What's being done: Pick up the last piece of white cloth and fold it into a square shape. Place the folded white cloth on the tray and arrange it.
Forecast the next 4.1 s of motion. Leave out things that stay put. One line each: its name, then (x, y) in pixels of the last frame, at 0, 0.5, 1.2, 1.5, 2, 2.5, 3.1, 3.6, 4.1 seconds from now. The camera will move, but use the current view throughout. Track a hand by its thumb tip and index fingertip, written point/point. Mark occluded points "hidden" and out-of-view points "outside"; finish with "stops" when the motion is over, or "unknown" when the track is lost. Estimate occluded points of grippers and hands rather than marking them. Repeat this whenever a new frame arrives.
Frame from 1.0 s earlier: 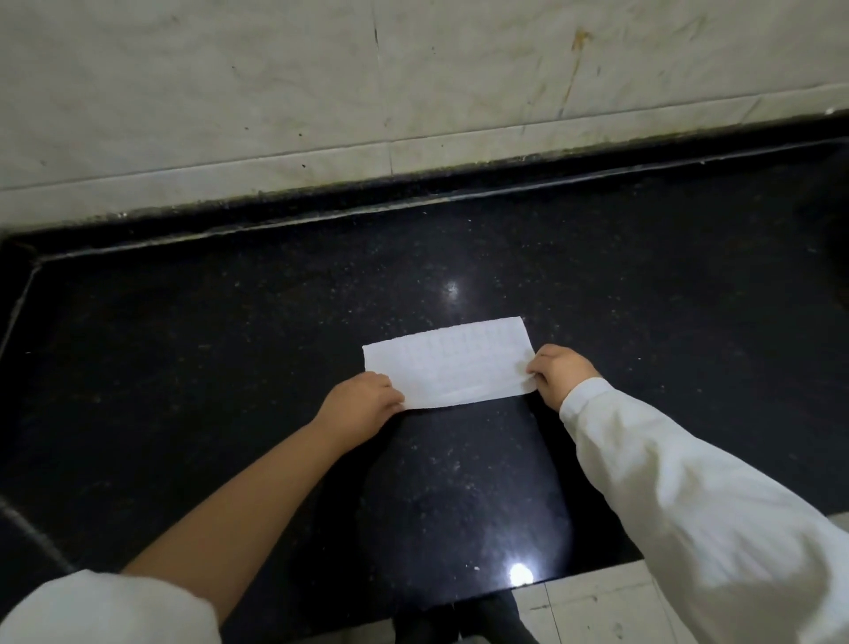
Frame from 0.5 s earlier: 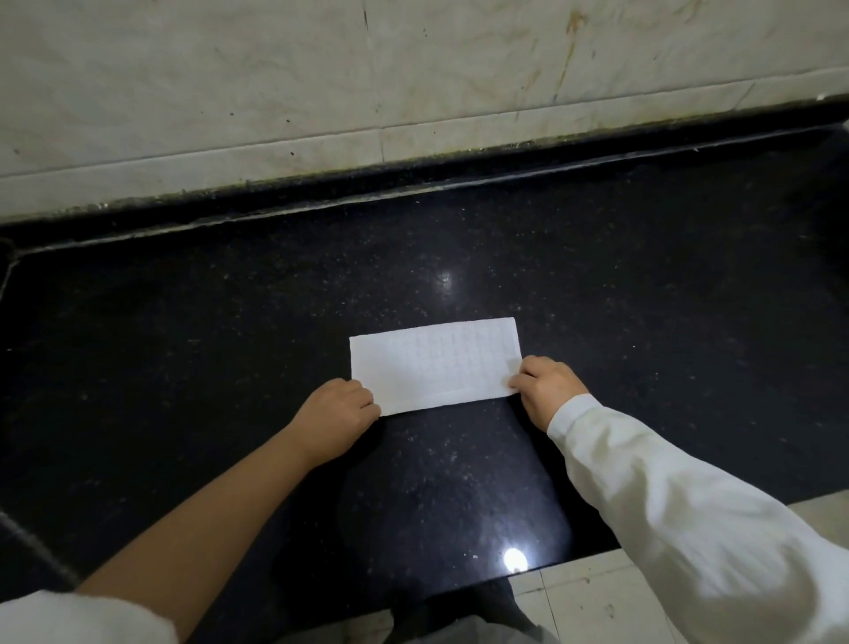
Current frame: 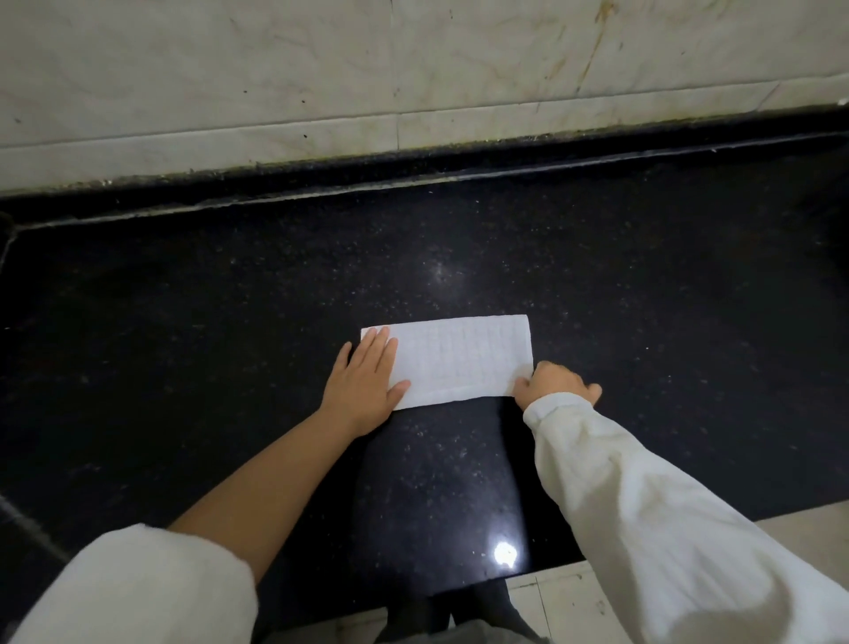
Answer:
white cloth: (448, 361) (400, 356) (397, 365) (400, 362) outside outside outside outside outside
left hand: (404, 372)/(391, 330) (337, 361)/(321, 327) (396, 442)/(391, 408) (375, 450)/(384, 423) outside/(848, 385) outside outside outside outside
right hand: (531, 375)/(538, 378) (404, 354)/(419, 373) (457, 443)/(438, 410) (456, 442)/(453, 425) outside outside outside outside outside

